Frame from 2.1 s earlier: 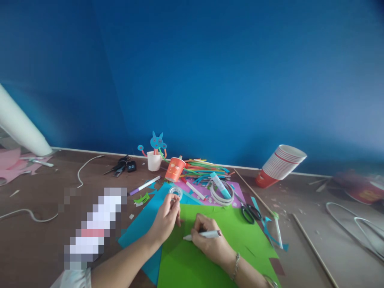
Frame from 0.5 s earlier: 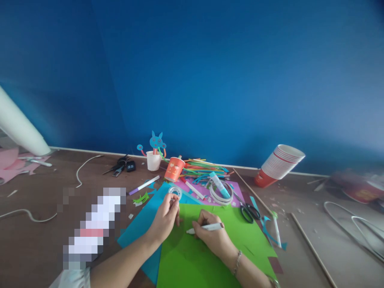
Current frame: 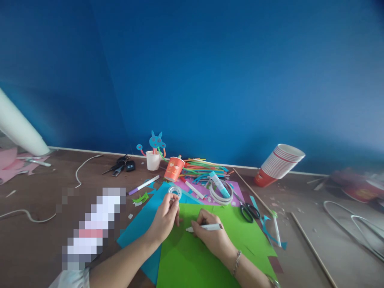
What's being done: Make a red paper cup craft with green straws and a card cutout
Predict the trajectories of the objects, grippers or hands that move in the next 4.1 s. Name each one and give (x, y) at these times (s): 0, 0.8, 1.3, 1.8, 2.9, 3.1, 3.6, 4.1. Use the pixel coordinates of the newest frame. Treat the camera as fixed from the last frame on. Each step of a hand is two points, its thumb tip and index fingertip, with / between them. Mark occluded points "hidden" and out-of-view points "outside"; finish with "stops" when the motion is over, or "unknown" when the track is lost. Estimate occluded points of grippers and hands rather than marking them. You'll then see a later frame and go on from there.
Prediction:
white marker pen: (205, 228) (208, 228) (209, 228) (208, 229) (206, 217) (207, 231) (202, 232) (202, 233)
right hand: (192, 223)/(198, 229) (197, 221)/(203, 227) (199, 224)/(205, 229) (198, 226)/(203, 230) (195, 209)/(197, 218) (189, 226)/(196, 230) (188, 230)/(195, 235) (187, 231)/(193, 235)

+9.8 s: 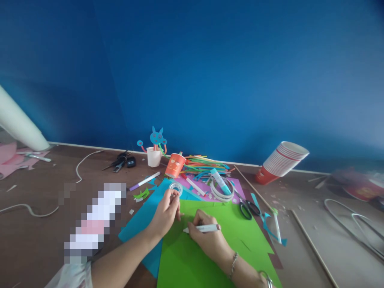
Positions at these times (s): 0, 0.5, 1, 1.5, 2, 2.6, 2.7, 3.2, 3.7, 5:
white marker pen: (202, 229) (203, 229) (202, 231) (204, 230) (204, 228) (203, 229) (203, 229) (213, 213) (205, 222) (205, 224)
right hand: (189, 226)/(195, 231) (190, 225)/(195, 230) (189, 229)/(194, 232) (191, 227)/(197, 231) (191, 225)/(197, 230) (190, 227)/(196, 232) (190, 227)/(196, 232) (200, 206)/(204, 218) (191, 216)/(197, 220) (191, 221)/(197, 226)

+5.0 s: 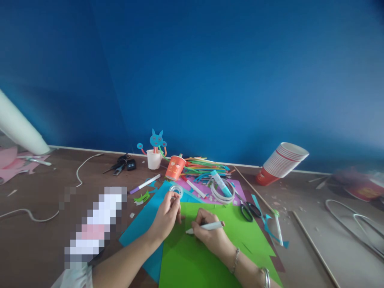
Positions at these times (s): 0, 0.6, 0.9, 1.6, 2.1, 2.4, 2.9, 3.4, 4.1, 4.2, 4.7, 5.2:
white marker pen: (206, 227) (209, 218) (207, 222) (205, 223) (205, 224) (206, 223) (205, 223) (206, 224) (205, 223) (205, 223) (205, 222) (205, 218)
right hand: (192, 224)/(198, 229) (194, 213)/(201, 220) (194, 217)/(201, 223) (192, 218)/(199, 225) (193, 220)/(199, 226) (194, 218)/(200, 224) (194, 218)/(200, 225) (195, 219)/(200, 225) (193, 219)/(199, 225) (193, 218)/(199, 225) (193, 216)/(200, 223) (193, 213)/(201, 220)

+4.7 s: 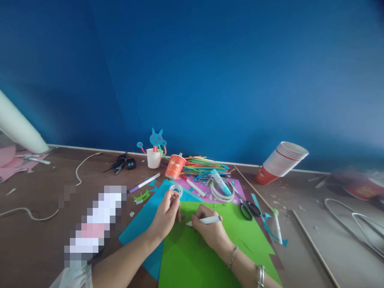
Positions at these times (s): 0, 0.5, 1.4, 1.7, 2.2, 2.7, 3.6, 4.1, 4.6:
white marker pen: (205, 221) (205, 217) (199, 224) stops
right hand: (193, 215)/(200, 222) (193, 212)/(201, 219) (188, 219)/(195, 224) stops

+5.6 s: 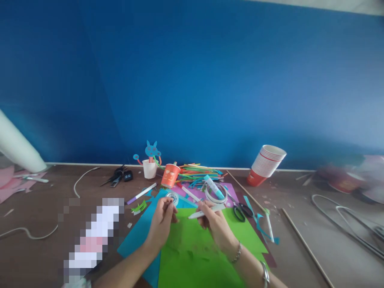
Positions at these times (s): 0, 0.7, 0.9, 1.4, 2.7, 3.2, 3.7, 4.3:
white marker pen: (206, 212) (196, 220) (196, 220) (198, 218) (196, 219) (193, 221) stops
right hand: (198, 204)/(201, 214) (187, 215)/(193, 221) (187, 215)/(193, 221) (188, 213)/(194, 220) (186, 214)/(192, 220) (184, 217)/(190, 223) (182, 218)/(188, 223) (181, 219)/(187, 223)

